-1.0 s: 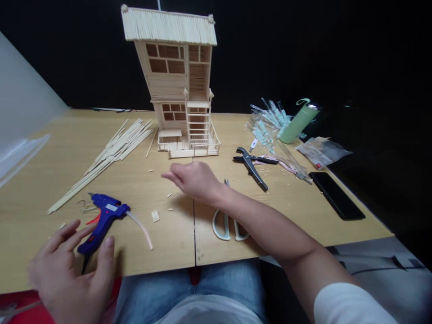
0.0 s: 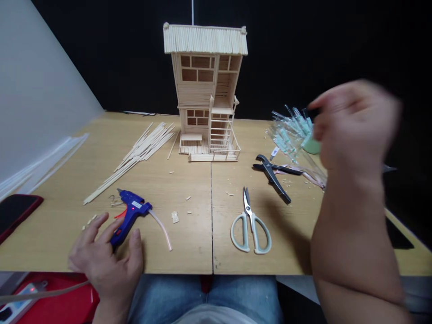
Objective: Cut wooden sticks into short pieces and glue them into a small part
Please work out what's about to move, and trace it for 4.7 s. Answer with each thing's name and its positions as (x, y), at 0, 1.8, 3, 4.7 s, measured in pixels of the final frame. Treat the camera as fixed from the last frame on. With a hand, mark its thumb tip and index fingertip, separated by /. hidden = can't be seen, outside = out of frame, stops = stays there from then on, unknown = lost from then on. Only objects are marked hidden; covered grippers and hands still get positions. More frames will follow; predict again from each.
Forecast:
black cutting pliers: (271, 176) (271, 176) (271, 176) (294, 175)
short thin wooden stick: hidden hidden (172, 213) (189, 225)
left hand: (137, 230)/(125, 219) (139, 234)/(132, 222) (141, 235)/(132, 224) (181, 233)/(182, 232)

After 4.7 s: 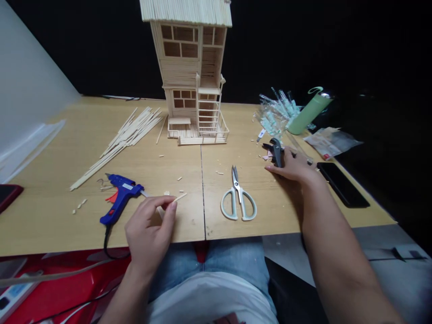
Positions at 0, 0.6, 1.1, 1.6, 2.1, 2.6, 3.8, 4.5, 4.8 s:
black cutting pliers: (277, 154) (267, 177) (203, 227) (200, 236) (202, 236) (207, 248) (199, 208) (238, 198) (233, 202)
short thin wooden stick: (180, 197) (175, 200) (182, 210) (185, 215) (188, 219) (196, 230) hidden (194, 223) (194, 223)
left hand: (172, 205)/(174, 203) (169, 207)/(170, 205) (175, 214)/(176, 213) (178, 221)/(179, 222) (183, 223)/(185, 225) (192, 232)/(195, 235) (192, 226)/(191, 228) (195, 224)/(192, 225) (195, 224)/(193, 223)
right hand: (266, 164)/(284, 148) (254, 196)/(247, 189) (197, 260)/(194, 243) (197, 269)/(193, 256) (198, 264)/(195, 254) (198, 266)/(204, 281) (227, 217)/(216, 213) (197, 226)/(213, 217) (195, 226)/(211, 220)

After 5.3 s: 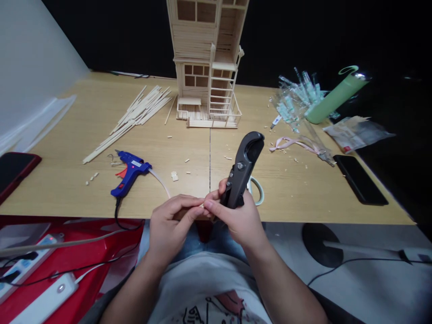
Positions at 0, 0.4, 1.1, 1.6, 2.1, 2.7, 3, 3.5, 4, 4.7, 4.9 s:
black cutting pliers: (240, 174) (235, 177) (244, 177) (228, 201) (214, 218) (212, 219) (210, 218) (211, 219) (208, 218) (277, 168) (281, 167)
short thin wooden stick: (203, 205) (200, 207) (199, 204) (193, 196) (198, 206) hidden hidden hidden (194, 203) (191, 204) (190, 204)
left hand: (200, 207)/(203, 203) (201, 208)/(200, 206) (198, 206)/(198, 208) (189, 198)/(188, 201) (198, 205)/(195, 208) (198, 207)/(193, 210) (196, 208)/(193, 210) (197, 207)/(193, 211) (198, 207)/(194, 211) (188, 206)/(183, 208) (186, 206)/(182, 207)
right hand: (205, 201)/(221, 193) (202, 203)/(218, 193) (203, 200)/(221, 194) (212, 221)/(209, 216) (204, 252)/(204, 225) (204, 252)/(209, 224) (204, 248)/(209, 224) (203, 240)/(214, 230) (204, 234)/(212, 233) (267, 180)/(284, 171) (271, 176)/(296, 168)

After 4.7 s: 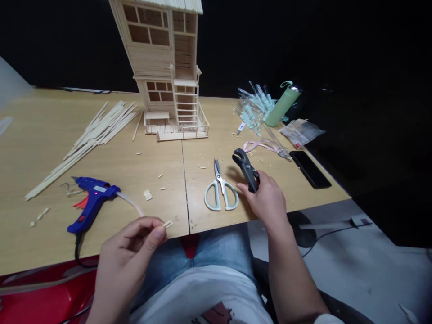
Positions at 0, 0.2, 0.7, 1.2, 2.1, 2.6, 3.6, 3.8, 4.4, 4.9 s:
short thin wooden stick: (167, 224) (166, 224) (166, 227) (171, 235) (172, 216) (171, 216) (157, 191) (150, 188) (146, 190) (142, 186)
left hand: (163, 228)/(159, 230) (161, 228)/(158, 229) (163, 230)/(159, 233) (168, 235)/(168, 241) (162, 222)/(159, 215) (146, 226)/(144, 222) (143, 210)/(137, 201) (144, 206)/(138, 197) stops
right hand: (240, 184)/(252, 174) (243, 179)/(262, 168) (245, 171)/(249, 163) (167, 241)/(166, 235) (170, 219)/(168, 219) (169, 219)/(168, 220) (163, 191)/(159, 194) (155, 187)/(152, 190) (151, 189)/(151, 190) (153, 191)/(145, 182)

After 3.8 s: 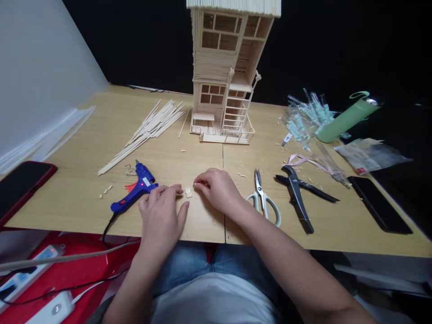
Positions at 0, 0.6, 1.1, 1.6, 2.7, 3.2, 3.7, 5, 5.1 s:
right hand: (196, 184)/(193, 186) (193, 185)/(191, 186) (195, 188)/(190, 178) (199, 193)/(188, 181) (199, 190)/(189, 181) (197, 194)/(189, 182) (197, 194)/(189, 183) (195, 184)/(189, 183) (195, 184)/(192, 183)

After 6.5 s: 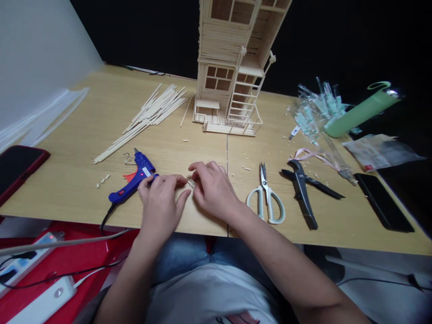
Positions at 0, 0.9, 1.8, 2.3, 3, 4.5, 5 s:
right hand: (199, 185)/(189, 172) (198, 187)/(189, 172) (223, 203)/(213, 196) (264, 207)/(267, 203) (226, 169)/(224, 169) (207, 175)/(205, 179) (208, 176)/(203, 180)

